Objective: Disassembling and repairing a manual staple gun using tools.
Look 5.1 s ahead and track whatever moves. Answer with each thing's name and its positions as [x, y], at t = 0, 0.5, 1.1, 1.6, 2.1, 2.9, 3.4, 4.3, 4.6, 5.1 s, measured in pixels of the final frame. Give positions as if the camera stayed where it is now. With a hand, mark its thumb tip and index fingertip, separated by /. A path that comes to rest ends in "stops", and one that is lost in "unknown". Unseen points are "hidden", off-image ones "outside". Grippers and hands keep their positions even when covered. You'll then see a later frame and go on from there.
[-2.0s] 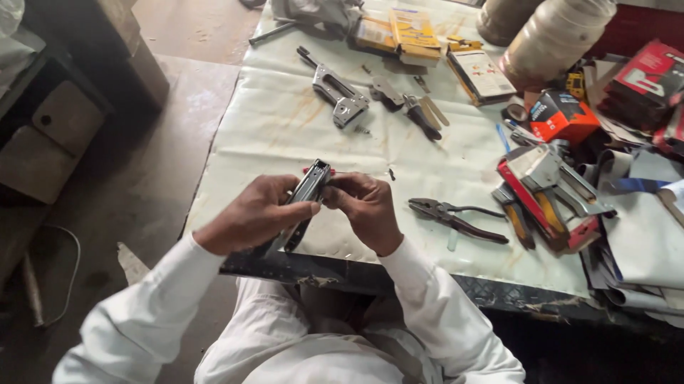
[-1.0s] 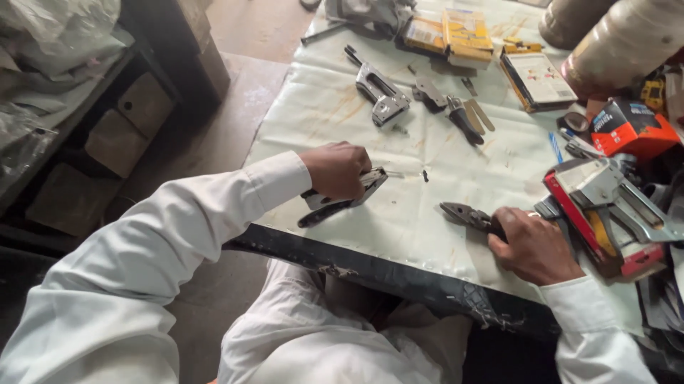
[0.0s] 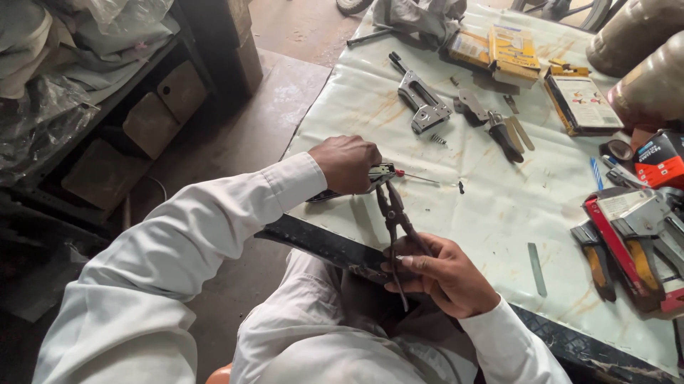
staple gun with dark head and lever: [369, 178] [366, 177] [341, 150] [342, 158] [333, 172] [351, 205] [352, 222] [334, 234] [338, 231] [358, 213]
dark combination pliers: [397, 226] [399, 225] [420, 248] [399, 216] [413, 223] [397, 192] [395, 203] [475, 236] [442, 215] [442, 215]
small red-handled screwdriver: [411, 175] [411, 175] [411, 175] [411, 175] [411, 175] [411, 175] [411, 175] [411, 175] [411, 175] [373, 139]
left hand: [359, 183]/[360, 179] [360, 187]/[356, 177] [337, 158]/[334, 150] [338, 172]/[337, 154] [336, 186]/[338, 175] [364, 198]/[366, 191] [371, 211]/[374, 208] [340, 213]/[340, 217] [342, 209]/[340, 215] [351, 183]/[355, 181]
right hand: [407, 257]/[392, 242] [409, 243]/[398, 242] [410, 271]/[403, 274] [398, 248]/[385, 234] [413, 255]/[418, 227] [423, 227]/[423, 186] [414, 214]/[421, 196] [481, 259]/[507, 255] [446, 217]/[457, 207] [431, 142]/[445, 107]

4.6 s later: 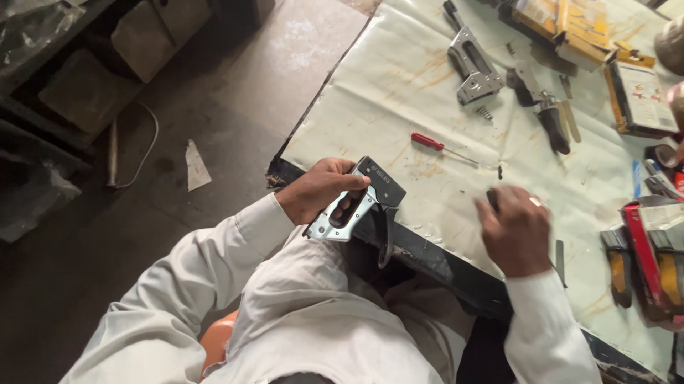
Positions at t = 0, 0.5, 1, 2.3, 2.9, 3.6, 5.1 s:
staple gun with dark head and lever: [359, 204] [383, 187] [437, 158] [432, 160] [431, 160] [428, 160] [417, 124]
small red-handled screwdriver: [438, 146] [481, 122] [486, 138] [485, 134] hidden hidden hidden
left hand: [367, 181]/[363, 187] [380, 152]/[383, 150] [452, 128]/[437, 139] [444, 133]/[431, 137] [442, 133]/[432, 137] [439, 135]/[429, 139] [406, 92]/[411, 114]
right hand: [477, 202]/[489, 192] [481, 118]/[508, 78] [491, 140]/[494, 115] [556, 103]/[521, 118] [525, 95]/[495, 122] [531, 99]/[503, 125] [488, 115]/[470, 122]

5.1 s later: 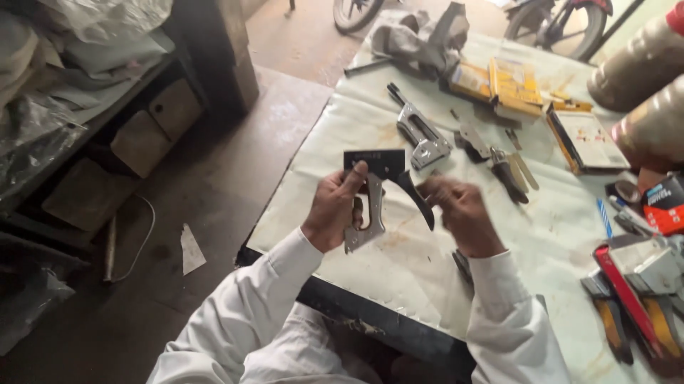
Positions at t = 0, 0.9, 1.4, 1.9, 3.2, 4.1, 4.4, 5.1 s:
staple gun with dark head and lever: [376, 192] [360, 185] [354, 172] [371, 176] [347, 172] [328, 166] [325, 173] [340, 170]
small red-handled screwdriver: hidden [430, 197] [413, 221] [431, 213] [393, 274] [385, 259] [383, 253] [372, 249]
left hand: [361, 165]/[370, 183] [335, 169]/[352, 175] [357, 178]/[347, 155] [368, 163]/[368, 163] [333, 156]/[355, 148] [279, 129]/[339, 132] [264, 131]/[338, 138] [286, 139]/[360, 141]
right hand: [441, 179]/[428, 185] [404, 192]/[405, 196] [380, 210]/[382, 208] [405, 197]/[408, 201] [381, 207]/[381, 223] [364, 232]/[363, 249] [360, 247]/[360, 258] [349, 256]/[348, 252]

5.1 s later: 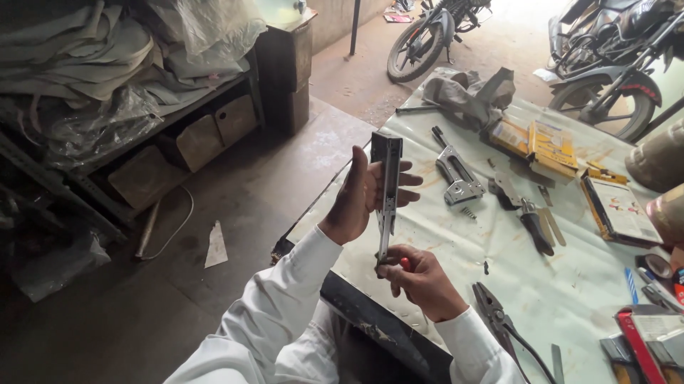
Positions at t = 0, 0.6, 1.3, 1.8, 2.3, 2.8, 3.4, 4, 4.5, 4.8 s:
staple gun with dark head and lever: [388, 187] [375, 187] [275, 245] [289, 247] [287, 246] [289, 247] [278, 239] [286, 240] [302, 236] [308, 236]
small red-handled screwdriver: [405, 266] [391, 268] [297, 335] [296, 332] [319, 326] [317, 322] [309, 331] [303, 333] [333, 325] [345, 323]
left hand: [350, 150]/[409, 163] [336, 159]/[394, 164] [244, 236]/[289, 227] [285, 251]/[306, 235] [247, 209]/[291, 228] [257, 214]/[291, 226] [261, 226]/[292, 215] [280, 224]/[293, 219] [271, 189]/[307, 217] [272, 184]/[309, 215]
right hand: [382, 268]/[381, 265] [373, 270]/[370, 272] [277, 344]/[270, 347] [275, 337]/[271, 338] [303, 317]/[302, 311] [305, 312]/[306, 307] [293, 333]/[288, 331] [286, 337]/[290, 344] [312, 325]/[303, 325] [327, 315]/[316, 307]

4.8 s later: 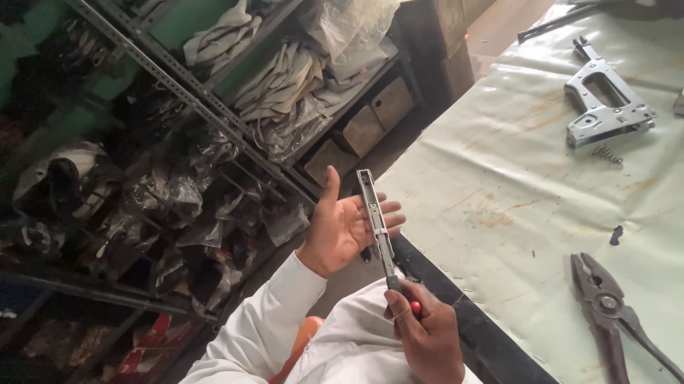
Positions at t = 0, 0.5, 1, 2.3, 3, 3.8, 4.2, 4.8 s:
staple gun with dark head and lever: [374, 217] [380, 226] [408, 202] [478, 184] stops
small red-handled screwdriver: [415, 309] [410, 318] [432, 336] outside outside outside outside outside
silver staple gun body: [604, 102] [604, 102] [604, 102] [629, 106] [590, 299] [576, 344] [581, 338] outside
left hand: [323, 171]/[384, 197] [329, 174]/[392, 206] [400, 153]/[418, 166] [613, 137]/[623, 125] [490, 285]/[529, 282] [470, 287]/[501, 294] [479, 275]/[518, 285] [409, 225]/[415, 218]
right hand: [390, 296]/[387, 287] [385, 302]/[388, 289] [407, 324]/[408, 317] outside outside outside outside outside

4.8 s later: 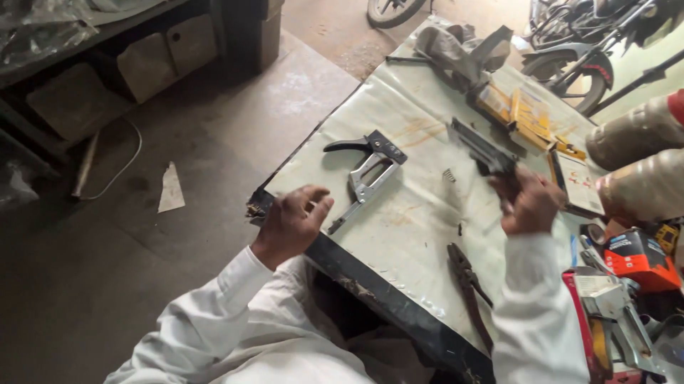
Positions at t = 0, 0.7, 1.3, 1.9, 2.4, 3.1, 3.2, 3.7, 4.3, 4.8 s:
staple gun with dark head and lever: [371, 169] [365, 164] [397, 185] [381, 189] [392, 193] [429, 204] [425, 207] [402, 182] [413, 190] [422, 201]
small red-handled screwdriver: [499, 277] [489, 227] [483, 221] [517, 212] [459, 178] [459, 216] [458, 219] [438, 204] [445, 209] [442, 225]
silver staple gun body: [483, 151] [450, 150] stops
left hand: [328, 198]/[324, 190] [355, 154]/[347, 134] [384, 164]/[386, 148] [376, 168]/[372, 148] [390, 169]/[389, 157] [421, 244]/[441, 204] [418, 246]/[440, 207] [402, 205]/[395, 176] [406, 211]/[406, 190] [415, 218]/[426, 192]
right hand: [501, 178]/[507, 175] [482, 228]/[489, 222] [483, 225]/[484, 218] [527, 205]/[536, 203] [463, 172]/[465, 171] [458, 219]/[453, 216] [458, 219]/[453, 213] [442, 214]/[441, 209] [453, 209]/[448, 202] [448, 238]/[445, 230]

